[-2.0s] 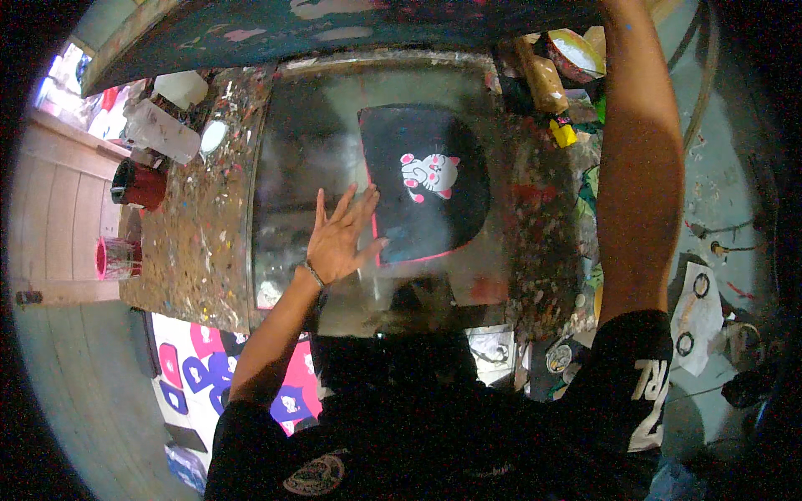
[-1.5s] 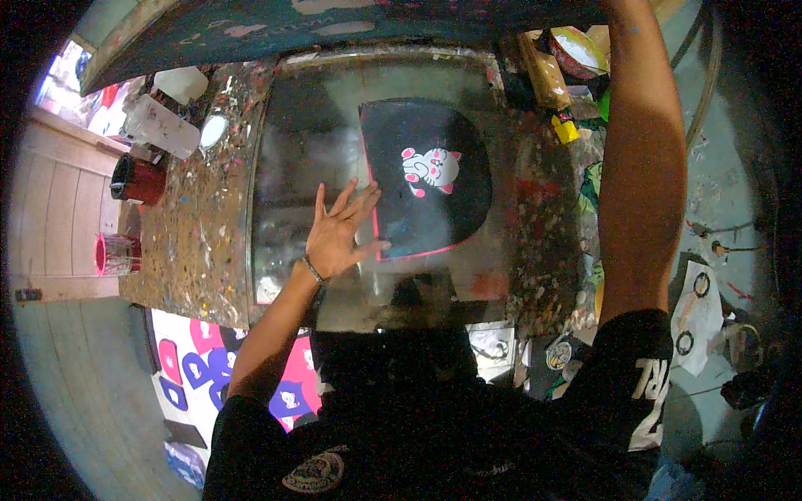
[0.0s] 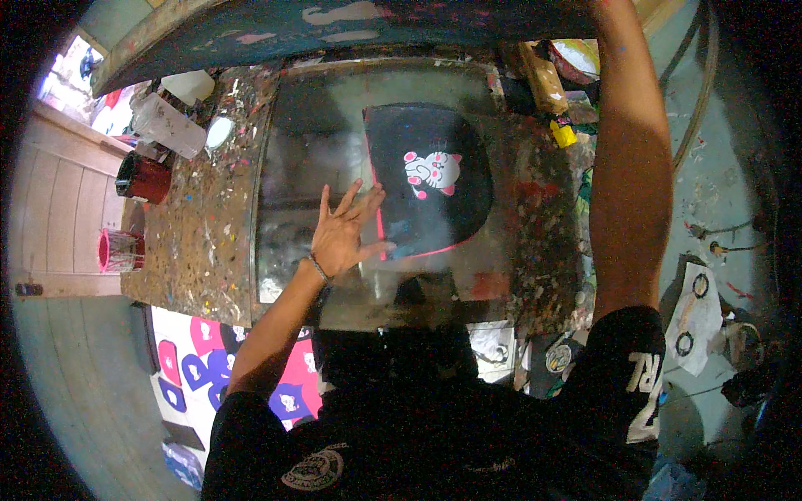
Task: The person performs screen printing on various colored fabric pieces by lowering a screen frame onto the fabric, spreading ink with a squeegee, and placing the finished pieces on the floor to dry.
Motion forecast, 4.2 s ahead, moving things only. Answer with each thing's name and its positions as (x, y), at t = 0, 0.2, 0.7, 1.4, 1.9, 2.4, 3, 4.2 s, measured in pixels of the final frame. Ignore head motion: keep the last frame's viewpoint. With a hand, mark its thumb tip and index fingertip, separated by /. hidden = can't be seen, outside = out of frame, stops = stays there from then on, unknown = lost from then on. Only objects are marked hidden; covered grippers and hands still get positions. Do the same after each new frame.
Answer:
wooden screen printing frame: (345, 25) (347, 24) (365, 57) (354, 149) (354, 150) (343, 149) (285, 82) (328, 45)
small squeegee: hidden hidden hidden (430, 195) (420, 124) (423, 202) (474, 46) hidden
black fabric piece with cat print: (430, 179) (430, 179) (434, 178) (434, 178) (434, 178) (434, 178) (434, 178) (315, 232)
left hand: (391, 248)/(380, 192) (388, 239)/(378, 190) (386, 126)/(337, 38) (373, 259)/(355, 232) (370, 261)/(356, 236) (368, 259)/(352, 239) (390, 167)/(371, 134) (306, 332)/(286, 308)
right hand: outside outside (439, 16)/(495, 19) (456, 207)/(436, 175) (438, 122)/(426, 105) (436, 212)/(420, 189) (456, 55)/(485, 34) outside

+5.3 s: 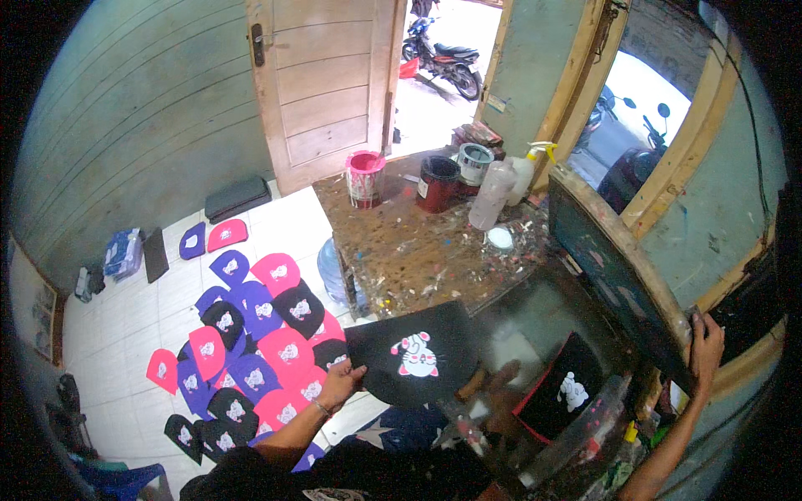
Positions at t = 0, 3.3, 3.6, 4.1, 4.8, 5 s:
wooden screen printing frame: (617, 276) (644, 302) (635, 289) (640, 306) stops
black fabric piece with cat print: (414, 354) (250, 363) (250, 363) hidden hidden hidden
clear plastic alignment sheet: (576, 435) (576, 435) (576, 435) (572, 414) (562, 403) (562, 403)
left hand: (366, 367)/(371, 367) (309, 404)/(308, 405) (457, 378)/(464, 369) (542, 423)/(556, 415) (512, 405)/(538, 378) (512, 406)/(539, 378)
right hand: (699, 317)/(701, 321) (703, 347)/(699, 363) (705, 328)/(705, 310) (704, 289)/(706, 323) (701, 288)/(703, 317) (699, 290)/(701, 313)

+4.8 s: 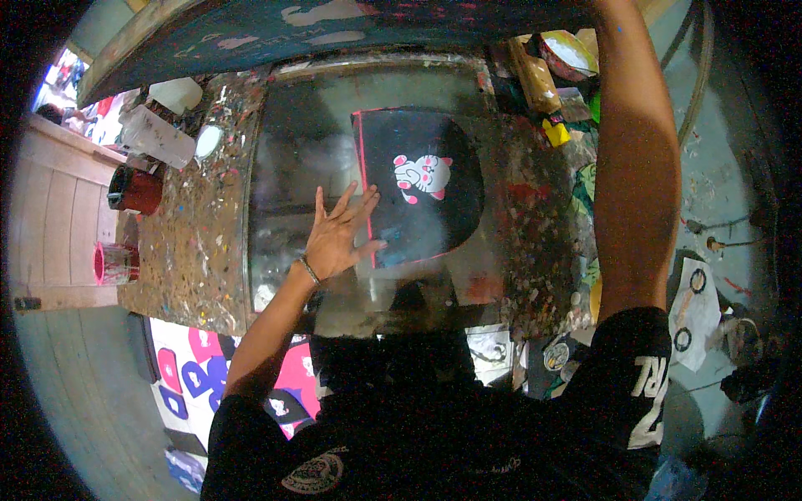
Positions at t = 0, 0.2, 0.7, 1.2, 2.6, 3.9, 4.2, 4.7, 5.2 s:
wooden screen printing frame: (332, 25) (331, 24) (326, 29) (328, 36) (329, 34) (341, 156) (347, 155) (348, 157) (341, 146)
small squeegee: hidden hidden hidden hidden hidden (419, 214) (413, 130) (413, 164) (419, 209)
left hand: (382, 246)/(375, 195) (382, 247)/(374, 194) (380, 245)/(371, 193) (378, 257)/(368, 199) (380, 256)/(369, 197) (360, 267)/(345, 240) (363, 266)/(345, 240) (363, 269)/(347, 248) (345, 251)/(317, 207)
right hand: outside outside outside outside outside (442, 217)/(422, 193) (430, 128)/(418, 112) (431, 169)/(420, 153) (427, 234)/(438, 188)

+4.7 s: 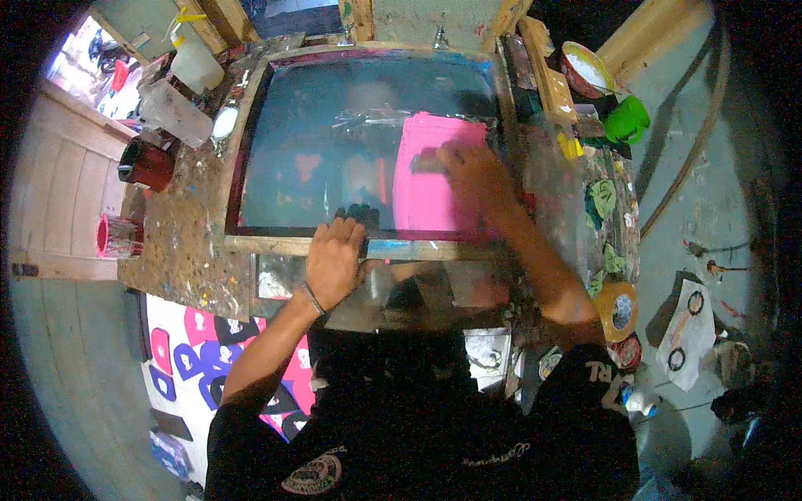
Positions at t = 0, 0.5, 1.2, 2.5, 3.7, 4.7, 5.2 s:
wooden screen printing frame: (370, 150) (369, 137) (330, 39) (362, 41) outside (389, 12) (375, 18)
small squeegee: (432, 163) (439, 205) hidden hidden hidden hidden hidden
black fabric piece with cat print: hidden hidden (427, 184) (303, 431) (259, 456) hidden hidden
pink fabric piece with cat print: hidden hidden hidden (429, 200) (429, 200) (439, 183) (437, 183)
left hand: (373, 262)/(361, 239) (362, 241)/(338, 195) (400, 252)/(400, 223) (334, 426)/(333, 422) (328, 283)/(314, 270) (391, 224)/(386, 188) (389, 240)/(384, 188)
right hand: (450, 170)/(440, 153) (444, 230)/(460, 186) outside (527, 7)/(558, 32) outside outside outside

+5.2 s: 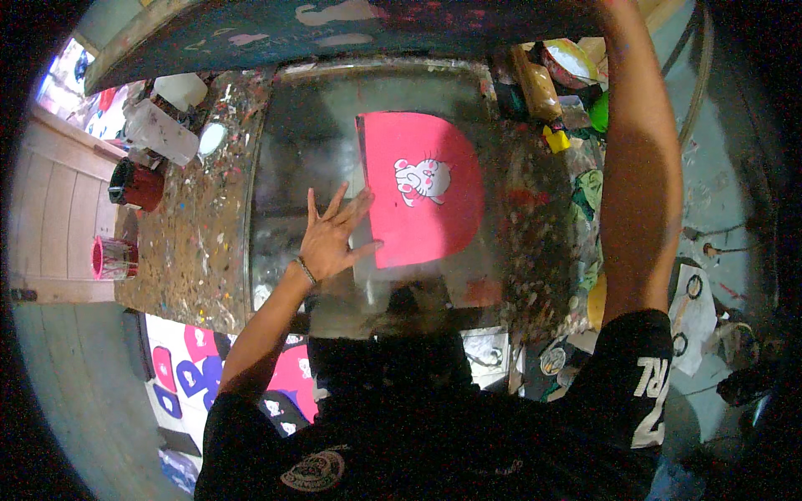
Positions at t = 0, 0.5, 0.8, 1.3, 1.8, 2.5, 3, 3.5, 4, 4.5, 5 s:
wooden screen printing frame: (345, 28) (343, 33) (338, 38) (337, 41) (334, 43) (337, 41) (334, 40) (337, 41) (331, 138) (347, 158) (350, 157)
small squeegee: hidden hidden hidden hidden hidden hidden hidden hidden (445, 156) (425, 197) (416, 133)
pink fabric piece with cat print: (422, 187) (424, 186) (423, 185) (423, 185) (423, 187) (423, 187) (423, 189) (427, 228) stops
clear plastic alignment sheet: (432, 188) (432, 188) (432, 188) (432, 188) (432, 188) (432, 188) (432, 188) (435, 187) (473, 186) (548, 188) (548, 188)
left hand: (379, 247)/(370, 195) (378, 243)/(372, 193) (379, 243)/(372, 193) (381, 254)/(376, 197) (383, 255)/(379, 197) (384, 253)/(375, 197) (385, 253)/(375, 197) (409, 231)/(399, 182) (344, 214)/(316, 173) (365, 268)/(349, 241) (366, 270)/(349, 243)
right hand: outside outside outside outside outside outside outside outside (444, 173)/(466, 135) (447, 206)/(433, 175) (438, 130)/(423, 113)

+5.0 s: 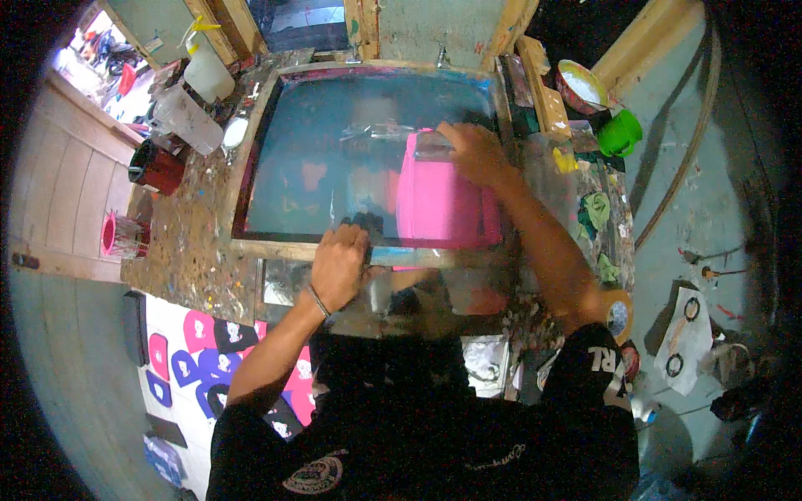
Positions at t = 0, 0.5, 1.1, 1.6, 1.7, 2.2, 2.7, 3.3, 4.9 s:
wooden screen printing frame: (372, 163) (373, 165) (375, 138) (396, 55) (419, 58) outside outside outside (383, 42)
small squeegee: (435, 147) (432, 184) (468, 168) hidden hidden hidden hidden hidden hidden
pink fabric piece with cat print: (444, 231) (444, 231) (444, 231) (375, 244) (337, 271) (303, 310) (332, 375) (341, 425) hidden
left hand: (378, 272)/(365, 244) (377, 271)/(364, 249) (367, 200)/(345, 151) (336, 298)/(330, 266) (296, 314)/(268, 288) (301, 352)/(313, 363) (357, 388)/(358, 386) (375, 405)/(382, 411) unknown
right hand: (455, 145)/(442, 128) (450, 190)/(439, 174) (457, 182)/(479, 136) outside outside outside outside outside outside

